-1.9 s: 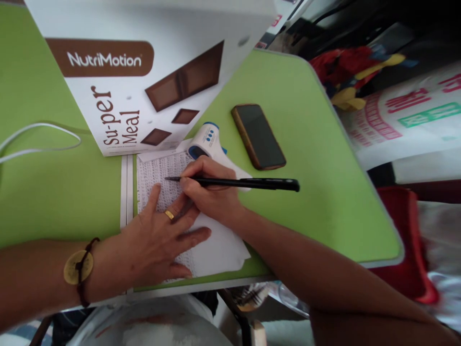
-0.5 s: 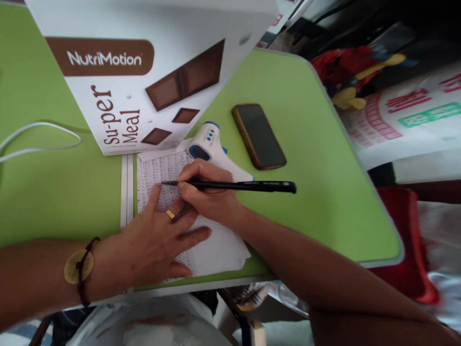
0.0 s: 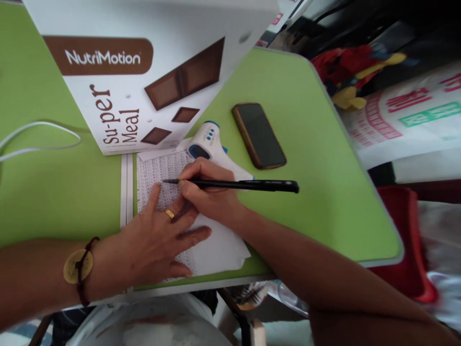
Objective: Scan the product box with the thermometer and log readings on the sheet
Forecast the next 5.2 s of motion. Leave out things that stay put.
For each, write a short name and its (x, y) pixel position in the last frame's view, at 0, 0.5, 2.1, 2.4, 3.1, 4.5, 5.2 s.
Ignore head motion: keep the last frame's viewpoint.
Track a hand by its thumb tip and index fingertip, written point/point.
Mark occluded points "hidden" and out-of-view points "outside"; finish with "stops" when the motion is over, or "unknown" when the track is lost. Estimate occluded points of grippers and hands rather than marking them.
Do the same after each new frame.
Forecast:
black pen: (223, 184) (225, 184) (196, 208) stops
white NutriMotion product box: (147, 71) (147, 71) (147, 71) (148, 76) (150, 86) (146, 105) (143, 112)
white and blue infrared thermometer: (212, 147) (212, 147) (212, 147) (209, 153) (305, 173) (199, 196) (199, 197)
right hand: (184, 182)/(185, 186) (186, 181)/(187, 185) (198, 176)/(185, 172) (203, 167)/(219, 150) (249, 190)/(233, 175) (170, 216)/(169, 210) (169, 216)/(163, 205)

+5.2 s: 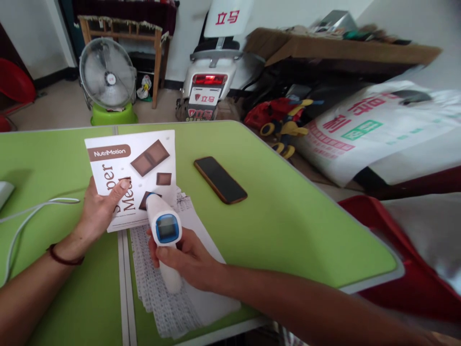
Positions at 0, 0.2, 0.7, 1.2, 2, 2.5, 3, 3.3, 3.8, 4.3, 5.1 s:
black pen: (187, 244) (187, 244) (187, 244) (187, 244) (187, 244) (187, 244) (180, 241) (179, 219) (192, 225) (201, 225) (198, 229)
white NutriMotion product box: (134, 180) (137, 182) (135, 182) (136, 173) (130, 169) (132, 161) (139, 158) stops
white and blue infrared thermometer: (165, 233) (163, 235) (155, 229) (157, 219) (180, 206) (186, 201) stops
left hand: (131, 180)/(122, 176) (128, 181)/(120, 178) (117, 180)/(105, 175) (121, 181)/(104, 174) (119, 178)/(101, 167) (126, 184)/(113, 158) (165, 239)/(169, 236) (206, 317)/(192, 299) (201, 344)/(204, 273) stops
right hand: (154, 250)/(155, 245) (152, 251)/(153, 248) (145, 248)/(150, 247) (152, 242)/(147, 235) (177, 227)/(180, 219) (188, 214)/(195, 206) (176, 239)/(172, 233) (185, 221)/(166, 211) (185, 214)/(164, 217) (170, 225)/(172, 227) (166, 227)/(169, 232)

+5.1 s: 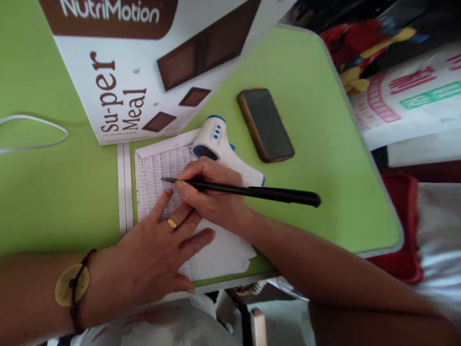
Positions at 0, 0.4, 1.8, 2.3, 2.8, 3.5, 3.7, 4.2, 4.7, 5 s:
black pen: (230, 188) (232, 189) (237, 189) (241, 185) (239, 187) (244, 186) (240, 187) (233, 185) stops
right hand: (179, 181)/(182, 187) (181, 181)/(186, 189) (185, 180)/(190, 188) (189, 178)/(192, 185) (185, 179)/(191, 185) (189, 179)/(194, 185) (185, 180)/(191, 187) (180, 177)/(184, 183) stops

